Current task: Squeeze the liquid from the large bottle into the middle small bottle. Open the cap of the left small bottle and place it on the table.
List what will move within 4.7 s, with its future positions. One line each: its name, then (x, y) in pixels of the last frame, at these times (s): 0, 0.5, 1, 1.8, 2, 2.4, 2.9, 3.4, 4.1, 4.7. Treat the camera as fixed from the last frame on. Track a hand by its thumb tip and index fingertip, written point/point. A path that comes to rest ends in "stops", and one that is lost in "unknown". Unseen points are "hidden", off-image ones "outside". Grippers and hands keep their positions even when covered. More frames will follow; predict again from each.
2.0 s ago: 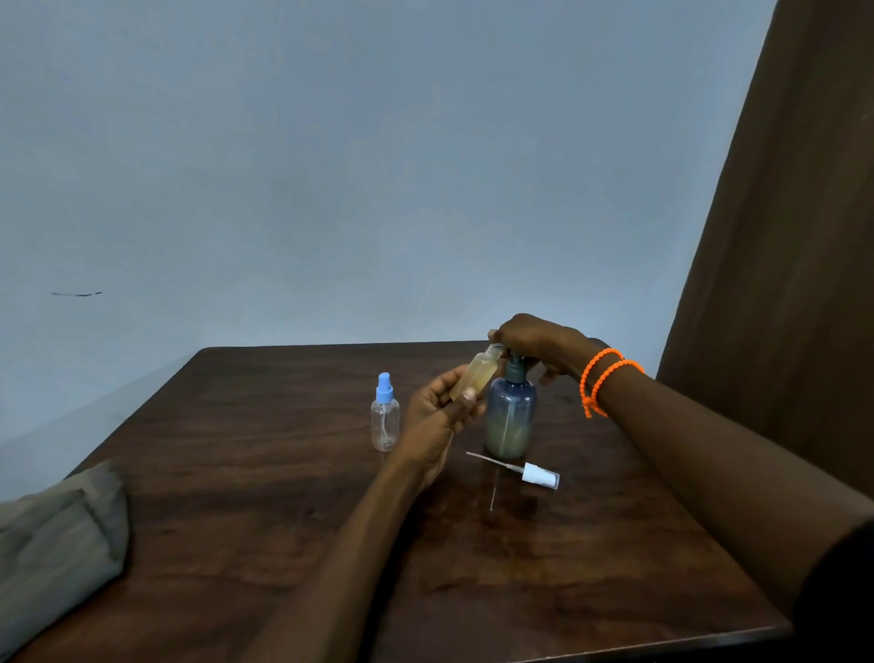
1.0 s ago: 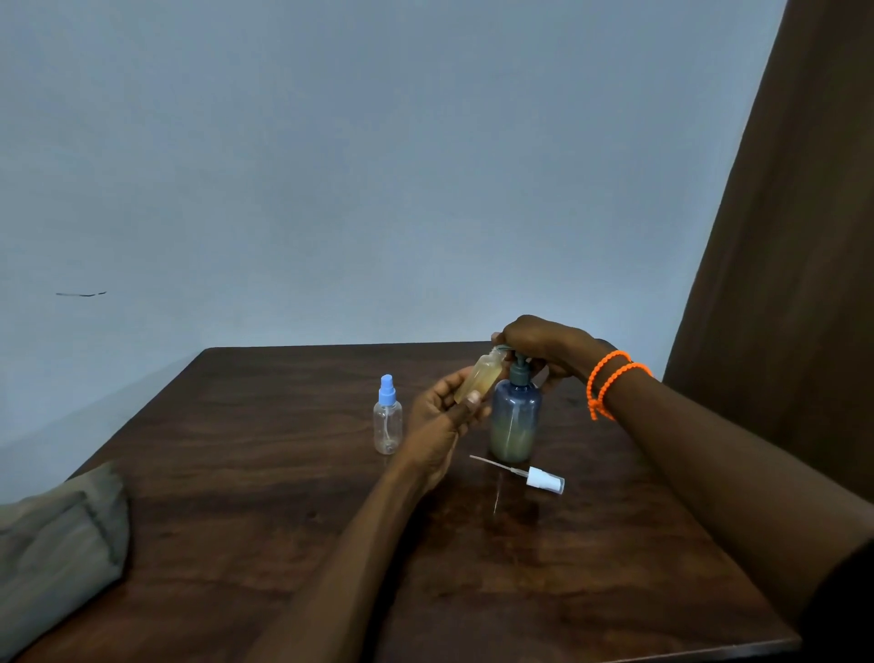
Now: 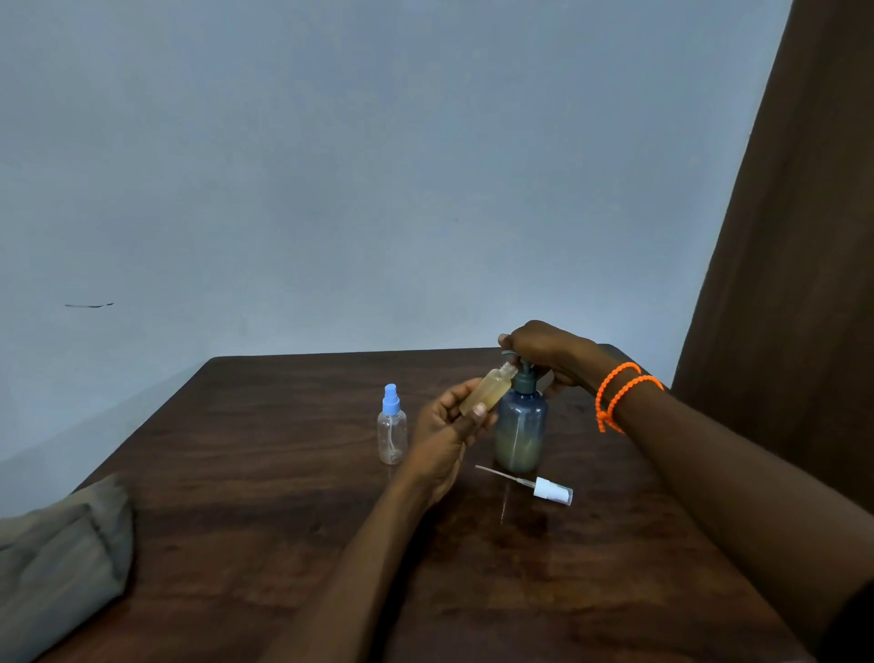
slim small bottle of yellow liquid: (489, 391) (486, 382) (486, 384) (485, 384) (492, 391) (471, 411) (469, 419) (468, 431) stops
wider small clear bottle: (392, 437) (392, 437) (392, 437) (392, 437) (392, 437) (392, 437) (392, 437) (392, 437) (409, 417) (412, 420)
blue spray cap with tube: (391, 401) (391, 401) (391, 401) (391, 401) (391, 401) (391, 401) (391, 401) (391, 401) (411, 382) (435, 368)
left hand: (486, 407)/(486, 383) (481, 400)/(481, 377) (482, 401)/(481, 379) (489, 403)/(484, 374) (498, 412)/(486, 382) (479, 427)/(469, 410) (484, 436)/(466, 428) (426, 409)/(393, 395) (422, 425)/(399, 433) (427, 440)/(414, 439)
right hand: (502, 344)/(506, 363) (497, 345)/(504, 365) (502, 352)/(506, 369) (495, 351)/(497, 369) (494, 345)/(502, 367) (492, 336)/(503, 362) (489, 318)/(501, 360) (437, 281)/(465, 291) (421, 392)/(397, 383) (453, 389)/(430, 386)

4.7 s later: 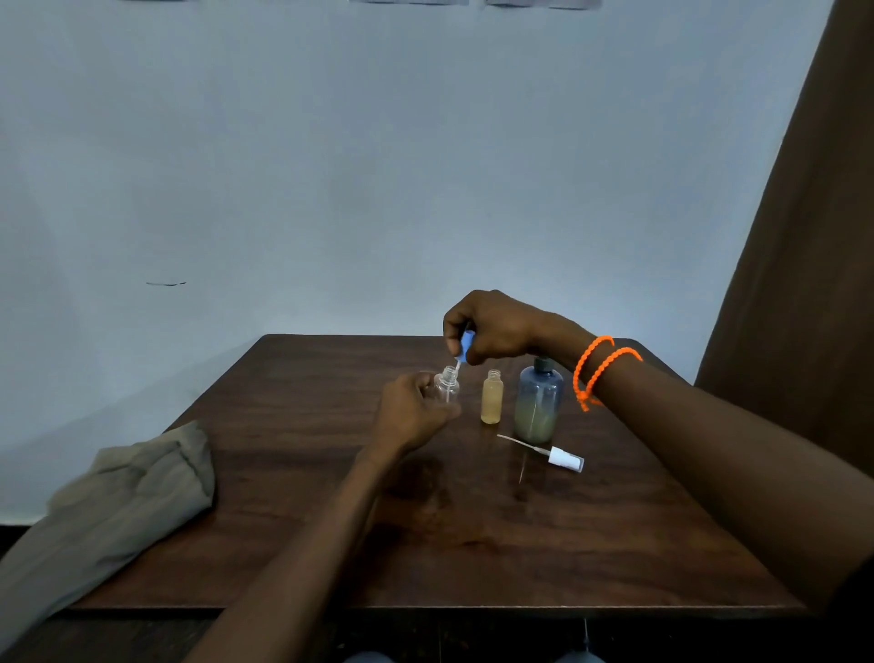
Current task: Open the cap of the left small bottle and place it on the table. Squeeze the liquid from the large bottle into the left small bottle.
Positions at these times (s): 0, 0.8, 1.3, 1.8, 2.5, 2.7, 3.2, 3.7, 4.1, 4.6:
wider small clear bottle: (444, 388) (487, 375) (504, 363) (510, 357) (514, 362) (512, 364) (515, 363) (518, 371) stops
blue spray cap with tube: (466, 343) (541, 459) stops
left hand: (456, 405)/(444, 405) (502, 386)/(484, 362) (515, 371)/(502, 338) (518, 365)/(508, 331) (529, 368)/(513, 341) (528, 370)/(512, 348) (528, 375)/(506, 351) (525, 409)/(507, 367) (534, 398)/(513, 357) (520, 397)/(506, 376)
right hand: (481, 361)/(462, 356) (550, 446)/(558, 442) (528, 319)/(526, 337) (525, 332)/(524, 342) (514, 337)/(516, 355) (517, 342)/(512, 350) (516, 341)/(511, 352) (515, 336)/(518, 349) (518, 338)/(523, 354) (519, 333)/(527, 348)

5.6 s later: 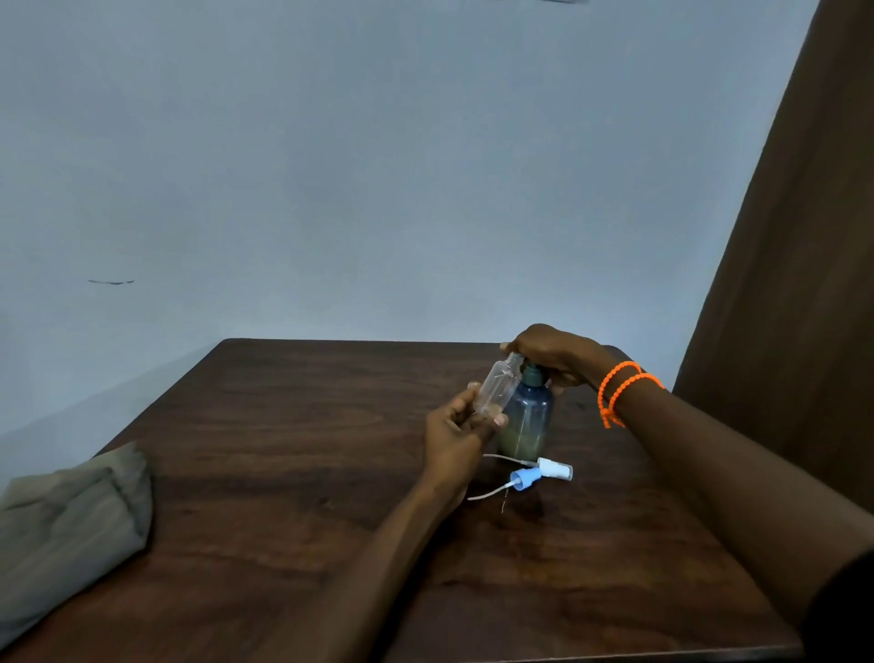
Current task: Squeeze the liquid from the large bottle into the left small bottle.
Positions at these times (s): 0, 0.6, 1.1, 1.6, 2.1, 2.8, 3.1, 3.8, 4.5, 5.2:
left hand: (503, 419)/(479, 388) (503, 418)/(479, 387) (497, 414)/(476, 386) (496, 409)/(476, 381) (488, 400)/(471, 372) (483, 396)/(475, 371) stops
right hand: (506, 351)/(510, 365) (511, 352)/(505, 366) (513, 356)/(507, 369) (521, 352)/(507, 366) stops

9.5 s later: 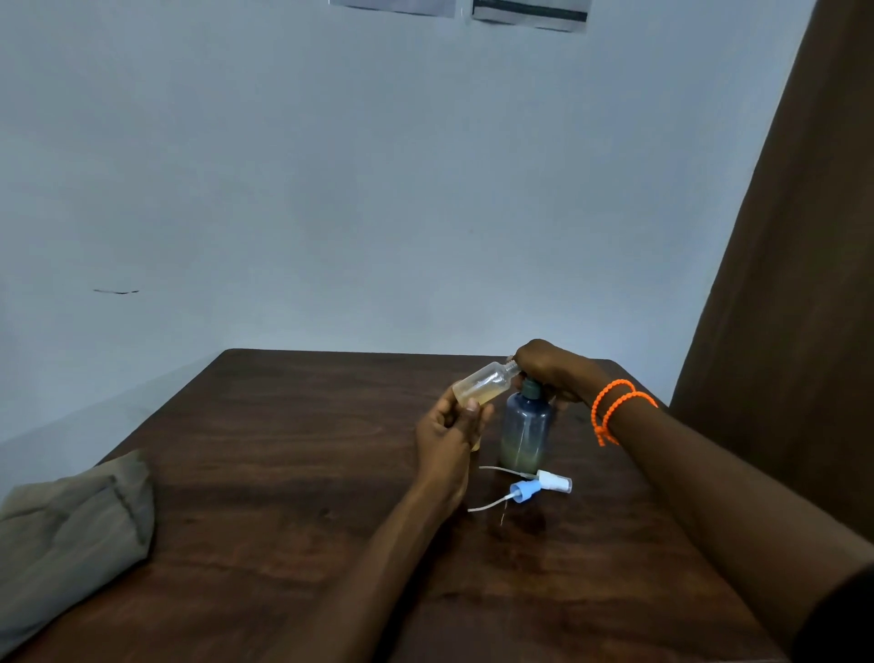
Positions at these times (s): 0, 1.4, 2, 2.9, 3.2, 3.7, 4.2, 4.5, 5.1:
right hand: (526, 373)/(514, 384) (512, 355)/(514, 372) (524, 371)/(510, 379) (513, 364)/(512, 371) (520, 362)/(518, 372) (523, 365)/(516, 374) (519, 365)/(514, 375) (515, 360)/(513, 369) (515, 358)/(511, 372)

